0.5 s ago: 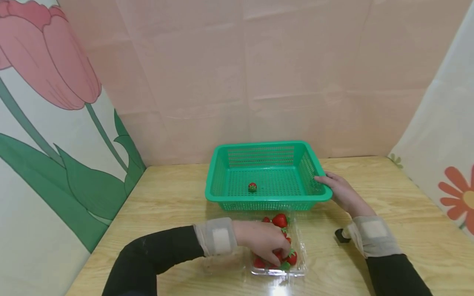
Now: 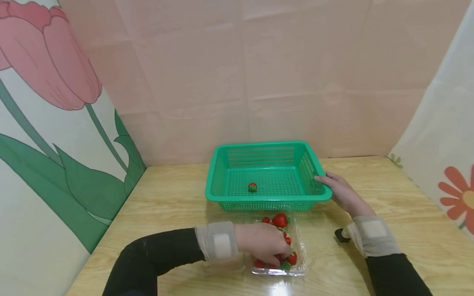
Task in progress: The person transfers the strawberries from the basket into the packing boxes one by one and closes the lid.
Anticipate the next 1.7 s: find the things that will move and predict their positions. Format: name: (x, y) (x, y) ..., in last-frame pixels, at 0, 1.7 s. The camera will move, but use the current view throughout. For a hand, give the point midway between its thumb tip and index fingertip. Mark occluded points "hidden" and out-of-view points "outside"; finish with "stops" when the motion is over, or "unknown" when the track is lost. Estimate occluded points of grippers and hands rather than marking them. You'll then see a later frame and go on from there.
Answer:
left hand: (288, 263) (288, 197)

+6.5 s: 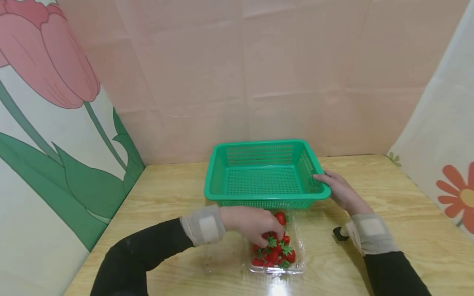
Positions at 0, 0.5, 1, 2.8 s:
red strawberry: (271, 238) (269, 246) stops
left hand: (284, 243) (280, 248) (281, 249) (248, 191)

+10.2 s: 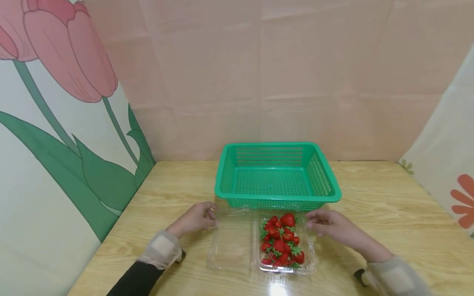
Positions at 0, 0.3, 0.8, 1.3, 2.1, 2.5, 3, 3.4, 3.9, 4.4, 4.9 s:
clear plastic clamshell box: (281, 244) (282, 244) (283, 246) (284, 248) stops
left hand: (230, 216) (228, 216) (222, 214) (228, 205) (285, 202) (304, 212) (311, 224) (310, 226) (310, 225) (309, 226) (304, 224)
right hand: (319, 221) (317, 222) (316, 223) (315, 224) (314, 224) (314, 224) (315, 224) (313, 218) (306, 213) (307, 215) (311, 224)

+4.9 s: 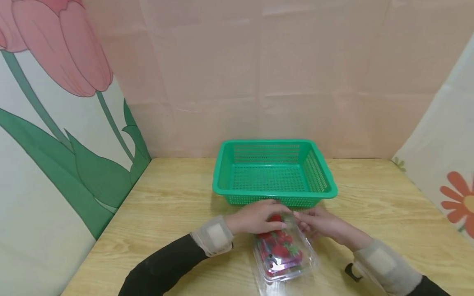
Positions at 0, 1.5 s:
clear plastic clamshell box: (283, 247) (273, 230)
left hand: (302, 220) (270, 213)
right hand: (308, 220) (310, 209)

